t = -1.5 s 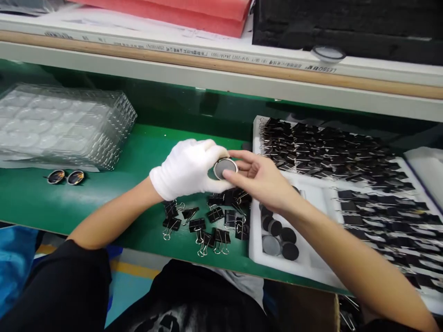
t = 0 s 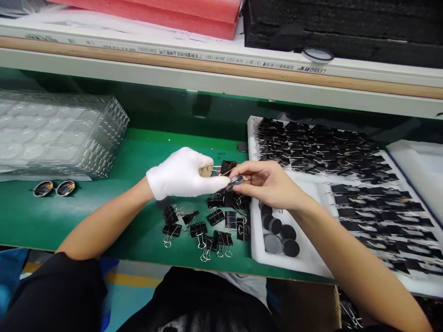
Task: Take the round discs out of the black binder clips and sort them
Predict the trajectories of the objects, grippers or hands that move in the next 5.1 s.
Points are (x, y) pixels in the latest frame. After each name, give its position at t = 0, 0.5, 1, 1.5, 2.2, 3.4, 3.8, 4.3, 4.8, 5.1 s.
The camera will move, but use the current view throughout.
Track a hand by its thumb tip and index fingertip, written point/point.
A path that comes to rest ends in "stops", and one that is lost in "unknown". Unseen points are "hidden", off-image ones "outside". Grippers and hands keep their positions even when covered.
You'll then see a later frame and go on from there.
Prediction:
round metal watch case: (236, 181) (249, 161) (248, 164) (245, 169) (239, 180) (243, 166) (246, 178) (239, 176) (353, 176) (393, 159)
dark grey round disc: (236, 179) (249, 161) (248, 163) (245, 169) (239, 179) (243, 166) (247, 176) (240, 174) (354, 174) (394, 158)
black binder clip: (227, 168) (232, 161) (233, 165) (253, 159) (247, 170) (255, 169) (255, 178) (245, 177) (358, 178) (398, 164)
black binder clip: (173, 184) (173, 184) (173, 184) (173, 184) (229, 164) (226, 165) (226, 173) (215, 171) (325, 172) (371, 154)
left hand: (223, 180)/(196, 179) (226, 171)/(203, 178) (223, 168)/(211, 179) (215, 156)/(202, 167) (224, 172)/(202, 177) (234, 169)/(222, 180) (237, 178)/(230, 179) (229, 182)/(225, 176) (229, 185)/(233, 170) (298, 207)/(289, 199)
right hand: (229, 190)/(228, 181) (245, 162)/(245, 154) (242, 166)/(243, 157) (243, 169)/(245, 163) (235, 192)/(240, 169) (257, 196)/(255, 151) (244, 184)/(245, 175) (243, 186)/(242, 179) (337, 185)/(338, 176) (370, 167)/(379, 161)

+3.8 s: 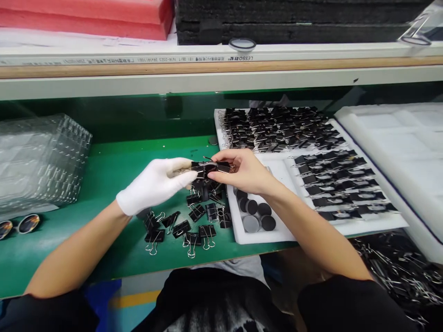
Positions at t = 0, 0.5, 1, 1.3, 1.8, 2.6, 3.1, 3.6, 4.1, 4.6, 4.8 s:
round metal watch case: (210, 171) (208, 170) (296, 148) (325, 127) (289, 151) (285, 156) hidden hidden hidden hidden hidden
dark grey round disc: (210, 169) (205, 168) (297, 146) (327, 126) (289, 150) (285, 155) hidden hidden hidden hidden hidden
stack of dark round discs: hidden hidden hidden hidden hidden (249, 177) (249, 177) (258, 189) (255, 157) (170, 183) (178, 190)
black binder clip: (222, 169) (217, 170) (310, 149) (338, 130) hidden hidden hidden hidden hidden hidden hidden
black binder clip: (198, 171) (196, 170) (284, 150) (311, 126) (278, 152) (274, 157) hidden hidden hidden hidden hidden
left hand: (199, 173)/(197, 175) (195, 178)/(195, 174) (195, 181)/(200, 166) (261, 186)/(256, 181) (271, 190)/(266, 189) (176, 190)/(185, 178) (9, 242)/(1, 242) (67, 224)/(46, 217) (77, 218)/(68, 206) (47, 242)/(33, 230) (49, 235)/(20, 232)
right hand: (207, 177)/(208, 168) (208, 179)/(207, 172) (287, 159)/(287, 151) (312, 137)/(318, 131) (286, 156)/(282, 152) (280, 161)/(277, 150) (242, 188)/(233, 164) (244, 193)/(244, 183) (237, 160)/(238, 154) (155, 186)/(161, 186) (164, 197)/(165, 196)

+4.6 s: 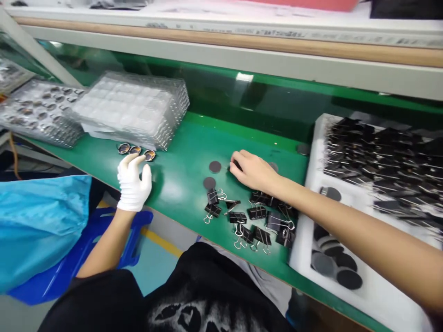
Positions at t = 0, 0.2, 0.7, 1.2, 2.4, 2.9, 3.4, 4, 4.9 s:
round metal watch case: (149, 155) (149, 155) (182, 164) (242, 143) (258, 146) (264, 150) (265, 145) (270, 147) (256, 149)
stack of dark round discs: (235, 167) (240, 177) (260, 174) (255, 166) (252, 172) stops
dark grey round disc: hidden hidden hidden hidden (255, 148) (260, 152) (261, 147) (264, 149) (251, 153)
black binder clip: (232, 204) (232, 204) (232, 204) (232, 204) (232, 204) (236, 173) (240, 147) (241, 152) (238, 154)
left hand: (148, 167)/(143, 155) (147, 163)/(134, 152) (182, 167)/(179, 168) (237, 149)/(234, 128) (253, 157)/(261, 131) (241, 202)/(227, 197) (246, 136)/(229, 143) (258, 114)/(245, 125) (248, 121)/(239, 126)
right hand: (230, 164)/(231, 167) (235, 178)/(231, 177) (253, 178)/(247, 175) (259, 173)/(254, 169) (254, 151)/(258, 146) (255, 153)/(261, 146) (255, 147)/(260, 146) (256, 151)/(262, 145) (250, 161)/(248, 151)

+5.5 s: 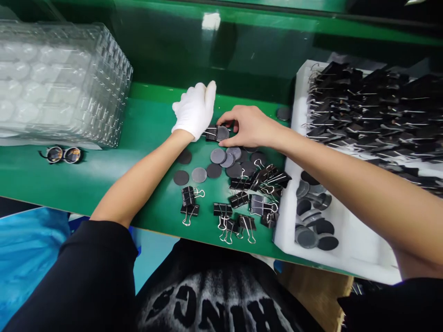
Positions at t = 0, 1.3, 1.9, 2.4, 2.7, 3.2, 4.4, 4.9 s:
round metal watch case: (223, 134) (219, 124) (227, 126) (228, 107) (268, 135) outside hidden hidden
round metal watch case: (73, 155) (73, 155) (73, 155) (73, 155) (73, 155) (73, 155) (73, 155) (94, 158)
round metal watch case: (55, 154) (55, 154) (55, 154) (55, 154) (55, 154) (55, 154) (55, 154) (71, 158)
dark grey round disc: (223, 134) (219, 124) (227, 126) (229, 105) (268, 133) outside hidden hidden
black binder clip: (211, 135) (207, 124) (215, 127) (217, 114) (244, 136) (397, 180) hidden hidden
black binder clip: (188, 196) (234, 127) (237, 127) (238, 100) (286, 131) outside hidden hidden
left hand: (211, 84)/(209, 98) (215, 133)/(211, 120) (224, 136)/(217, 121) (225, 109)/(217, 124) (242, 133)/(236, 134) (222, 109)/(221, 118) (85, 169)/(61, 167) (95, 168)/(81, 154)
right hand: (219, 144)/(218, 126) (226, 79)/(230, 84) (245, 79)/(240, 86) (240, 91)/(231, 84) (291, 137)/(279, 126) (430, 193)/(421, 180) unknown

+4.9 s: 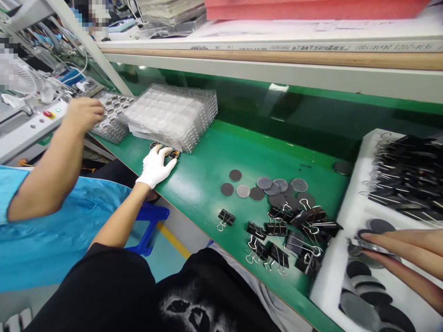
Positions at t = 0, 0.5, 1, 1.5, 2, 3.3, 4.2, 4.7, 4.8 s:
round metal watch case: (174, 154) (215, 164) (232, 160) (249, 157) (256, 156) (262, 158) (274, 165) stops
round metal watch case: (163, 150) (183, 153) (207, 157) stops
dark grey round disc: hidden hidden (287, 146) (256, 148) (256, 155) (263, 157) (274, 165) stops
black binder clip: hidden hidden hidden (279, 211) (279, 211) (286, 165) (289, 169) (287, 167) (286, 165)
left hand: (175, 160)/(171, 149) (214, 170)/(211, 161) (260, 147)/(263, 136) (249, 163)/(247, 151) (255, 163)/(259, 149) (262, 164)/(269, 143) (273, 172)/(282, 151) stops

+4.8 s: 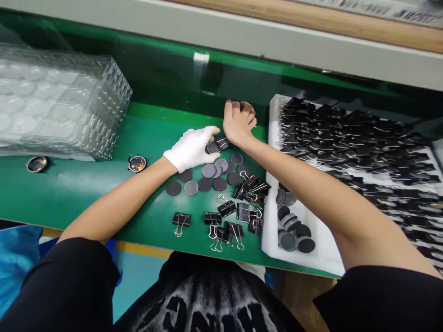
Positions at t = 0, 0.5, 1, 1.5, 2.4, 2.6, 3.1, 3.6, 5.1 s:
round metal watch case: (213, 148) (207, 148) (212, 138) (211, 136) (216, 135) (225, 126) (300, 147) (379, 205) hidden
dark grey round disc: (213, 147) (207, 147) (212, 138) (211, 136) (216, 135) (225, 125) (301, 145) (379, 204) hidden
black binder clip: (223, 144) (204, 140) (201, 136) (201, 135) (206, 133) (214, 127) (270, 142) (347, 197) hidden
black binder clip: (241, 190) (243, 193) (223, 138) (225, 140) (226, 137) (233, 126) (304, 146) (388, 210) hidden
small bunch of dark round discs: hidden hidden hidden hidden hidden hidden hidden (287, 182) (320, 172)
left hand: (215, 153)/(215, 130) (204, 149)/(211, 134) (207, 145)/(203, 132) (206, 143)/(204, 131) (211, 141)/(214, 121) (212, 124)/(208, 131) (225, 133)/(227, 142) (224, 133)/(226, 140) (174, 121)/(187, 129)
right hand: (228, 102)/(226, 104) (242, 191)/(241, 197) (234, 137)/(226, 136) (222, 103)/(228, 103) (231, 97)/(229, 100) (227, 103)/(219, 113) (293, 156)/(287, 145) (361, 207)/(355, 200) (299, 166)/(311, 183)

